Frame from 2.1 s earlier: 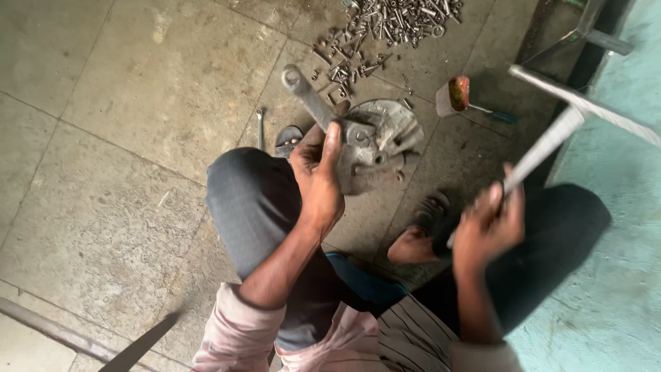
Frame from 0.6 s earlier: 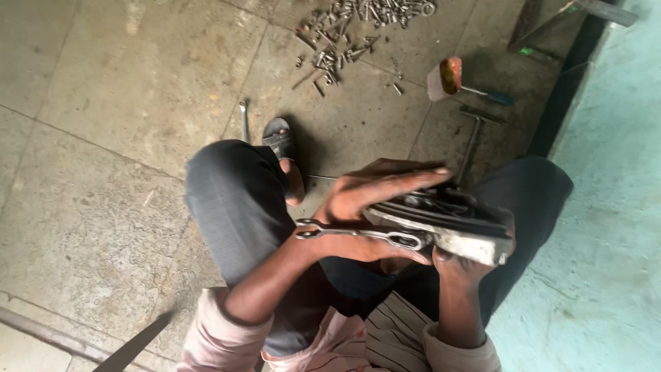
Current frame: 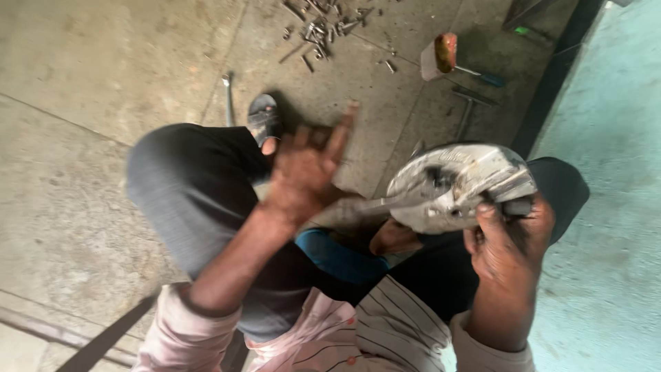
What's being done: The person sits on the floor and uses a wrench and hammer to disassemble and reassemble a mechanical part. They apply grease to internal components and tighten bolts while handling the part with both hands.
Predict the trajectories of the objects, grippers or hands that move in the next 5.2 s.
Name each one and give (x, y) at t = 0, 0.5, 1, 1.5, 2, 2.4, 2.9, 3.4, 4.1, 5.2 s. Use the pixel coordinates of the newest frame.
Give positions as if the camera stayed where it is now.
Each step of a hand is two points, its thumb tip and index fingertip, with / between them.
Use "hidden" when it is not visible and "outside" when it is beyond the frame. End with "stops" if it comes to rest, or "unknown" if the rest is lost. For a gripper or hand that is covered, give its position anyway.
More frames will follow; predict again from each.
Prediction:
round metal brake plate with lever arm: (460, 188) (458, 223) (411, 236) (407, 226) (436, 211) (400, 214) (382, 208) (388, 214) (384, 219) (369, 220)
left hand: (352, 195)/(345, 114) (420, 220)/(422, 207) (376, 223)/(379, 211) (374, 222)/(385, 211) (335, 201)/(361, 168) (379, 202)/(406, 199) (369, 220)/(381, 171) (384, 222)/(387, 179) (378, 211)/(379, 183) (368, 207)/(388, 210)
right hand: (489, 201)/(487, 186) (486, 229)/(487, 217) (423, 249)/(435, 241) (428, 232)/(436, 224) (478, 202)/(466, 185) (408, 182)/(415, 163) (382, 264)/(387, 232) (400, 262)/(395, 239) (399, 251)/(404, 223) (361, 255)/(384, 214)

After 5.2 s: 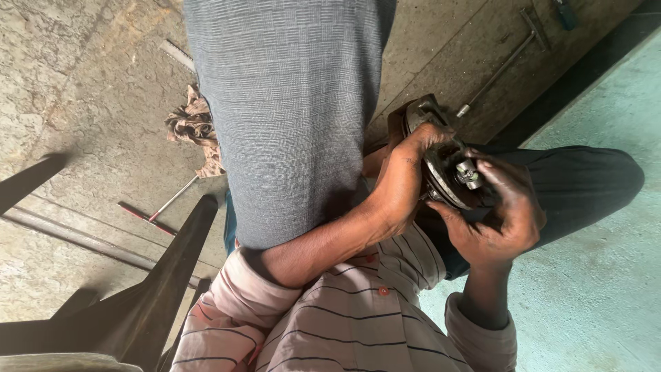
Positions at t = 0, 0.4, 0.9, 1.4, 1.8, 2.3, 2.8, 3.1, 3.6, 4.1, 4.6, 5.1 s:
round metal brake plate with lever arm: (439, 157) (436, 156) (432, 153) (438, 150) (460, 151) (403, 142) (382, 155) (417, 125) (454, 121) (459, 147) (465, 143) (462, 136)
small steel bolt: hidden hidden hidden hidden hidden outside outside (481, 3) (513, 159) (450, 220) (445, 209) (443, 210)
left hand: (437, 136)/(453, 146) (433, 137)/(446, 140) (434, 135)/(447, 143) (432, 136)/(448, 149) (420, 147)/(444, 139) (351, 155)/(367, 137) (341, 163)/(351, 143) (366, 122)/(370, 123) (402, 107)/(435, 100) (416, 132)/(452, 130) (430, 129)/(451, 131) (429, 140)/(445, 80)
right hand: (424, 201)/(486, 162) (412, 200)/(470, 151) (414, 205)/(461, 157) (419, 202)/(491, 154) (576, 209)/(580, 186) (487, 8)/(490, 1) outside outside (502, 188)/(512, 177) (451, 232)/(457, 221) (457, 221)/(453, 224) (449, 217)/(456, 217)

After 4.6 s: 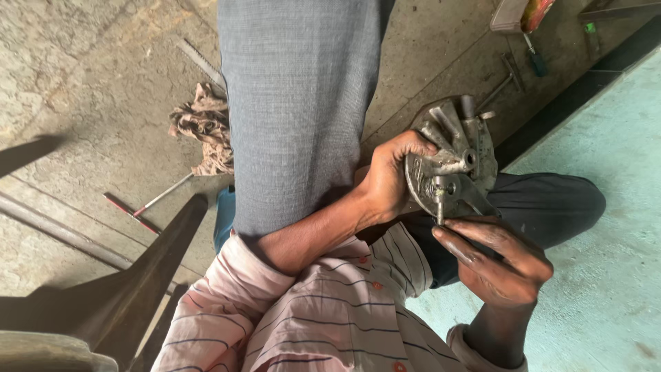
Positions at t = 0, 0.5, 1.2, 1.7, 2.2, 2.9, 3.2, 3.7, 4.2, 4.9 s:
round metal brake plate with lever arm: (452, 160) (451, 153) (439, 140) (439, 138) (434, 145) (440, 171) (460, 169) (448, 179) (463, 214) (473, 217)
small steel bolt: (440, 210) (438, 212) (448, 212) (461, 211) (464, 206) (492, 218) (504, 223) hidden hidden (553, 280)
left hand: (422, 144)/(441, 149) (422, 153)/(438, 102) (427, 184)/(427, 92) (452, 185)/(419, 114) (447, 189)/(456, 173) (462, 244)/(448, 206) (458, 236)/(408, 123) (412, 216)/(413, 161) (440, 231)/(444, 147) (480, 235)/(478, 204)
right hand: (444, 229)/(442, 230) (436, 225)/(443, 225) (444, 221)/(458, 220) (461, 222)/(465, 224) (456, 211)/(463, 210) (467, 223)/(476, 223) (466, 218)/(488, 202) (512, 225)/(518, 225) (512, 278)/(514, 262) (524, 267)/(518, 259)

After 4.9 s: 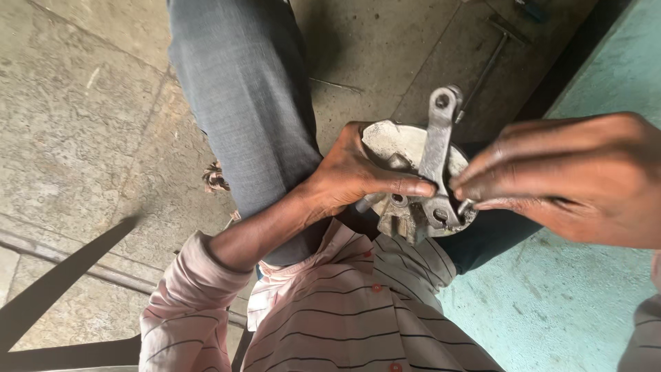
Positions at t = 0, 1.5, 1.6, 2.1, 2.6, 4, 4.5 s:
round metal brake plate with lever arm: (415, 178) (406, 168) (407, 168) (409, 158) (408, 153) (397, 149) (396, 148)
small steel bolt: (464, 207) (435, 180) (436, 179) (430, 172) (425, 165) (434, 159) (424, 159)
left hand: (420, 192)/(423, 165) (428, 175)/(408, 151) (422, 172)/(401, 153) (421, 165)/(394, 141) (418, 161)/(394, 137) (418, 150)/(401, 133) (415, 151)/(390, 131)
right hand: (480, 210)/(465, 203) (454, 185)/(450, 178) (451, 182)/(444, 176) (430, 169)/(438, 170) (428, 161)/(441, 175) (446, 161)/(439, 151) (434, 157)/(430, 151)

